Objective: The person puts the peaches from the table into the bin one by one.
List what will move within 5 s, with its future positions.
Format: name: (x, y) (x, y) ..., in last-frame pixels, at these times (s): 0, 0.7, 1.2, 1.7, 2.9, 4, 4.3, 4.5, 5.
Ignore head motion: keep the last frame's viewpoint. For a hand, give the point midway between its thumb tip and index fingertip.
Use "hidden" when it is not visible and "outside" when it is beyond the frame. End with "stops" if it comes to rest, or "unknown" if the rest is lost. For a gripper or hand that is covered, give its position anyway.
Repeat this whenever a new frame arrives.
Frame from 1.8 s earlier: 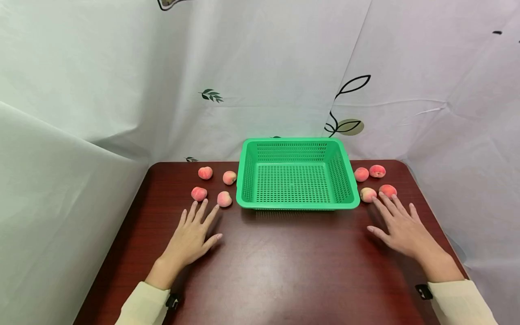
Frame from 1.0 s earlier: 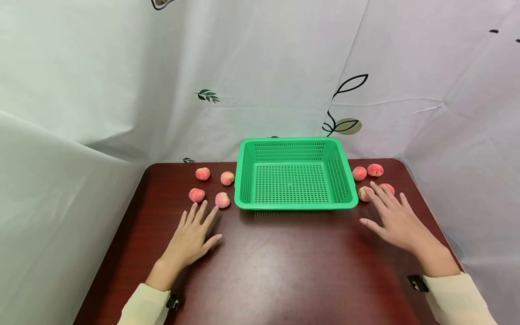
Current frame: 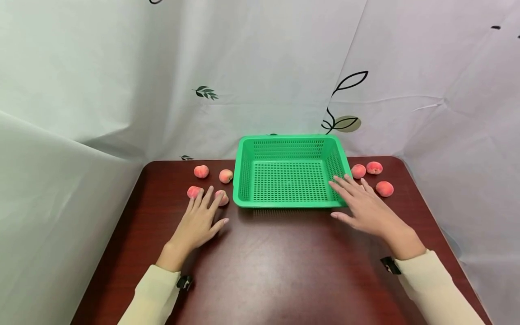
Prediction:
left hand: (219, 208) (223, 202) (225, 199) (226, 198) (222, 203) (221, 185) (223, 181) (226, 177) (233, 165)
right hand: (330, 200) (320, 201) (318, 204) (326, 207) stops

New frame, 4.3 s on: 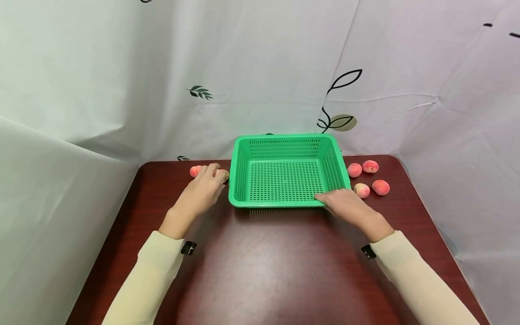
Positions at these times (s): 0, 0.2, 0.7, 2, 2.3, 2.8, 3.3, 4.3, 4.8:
left hand: (218, 181) (221, 177) (229, 165) (255, 152) (258, 153) (261, 148) (262, 153) (265, 169) (265, 169)

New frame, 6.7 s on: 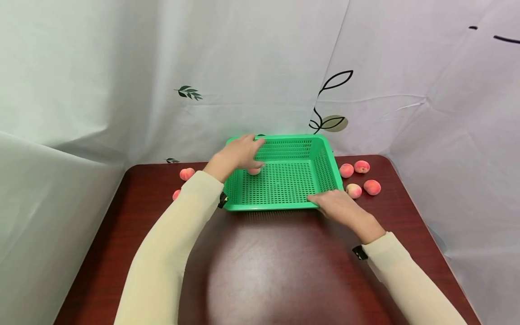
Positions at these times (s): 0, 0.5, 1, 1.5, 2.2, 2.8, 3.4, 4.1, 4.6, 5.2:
left hand: (261, 154) (256, 160) (240, 172) (218, 182) (191, 193) (181, 192) (185, 194) (185, 196) (183, 197) (180, 198)

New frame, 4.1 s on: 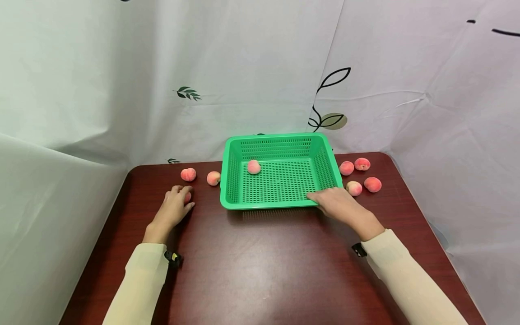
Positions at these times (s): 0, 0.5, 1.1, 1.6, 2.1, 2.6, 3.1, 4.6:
reddish pink peach: (186, 197) (186, 196) (185, 197) (186, 194) (190, 188) (198, 180) (212, 168) (241, 145)
left hand: (186, 196) (184, 196) (181, 198) (183, 194) (187, 189) (196, 179) (210, 169) (242, 147)

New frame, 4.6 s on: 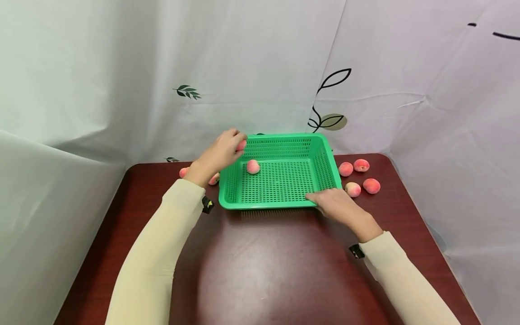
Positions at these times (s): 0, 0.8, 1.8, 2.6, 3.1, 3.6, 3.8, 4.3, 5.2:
reddish pink peach: (241, 144) (260, 144) (273, 151) hidden hidden hidden hidden hidden (272, 166)
left hand: (241, 146) (260, 145) (271, 154) (275, 164) (273, 171) (274, 170) (275, 168) (276, 168) (274, 154)

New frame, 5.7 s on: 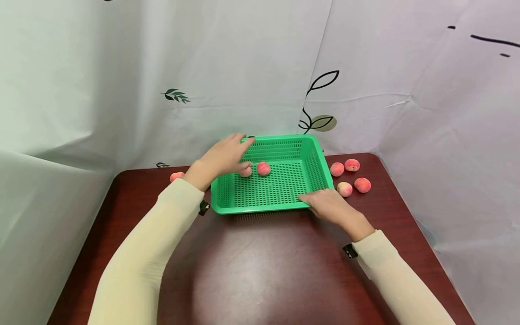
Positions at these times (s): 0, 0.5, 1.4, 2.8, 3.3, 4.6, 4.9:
left hand: (250, 152) (228, 157) (201, 174) (209, 181) (208, 184) (196, 180) (195, 172)

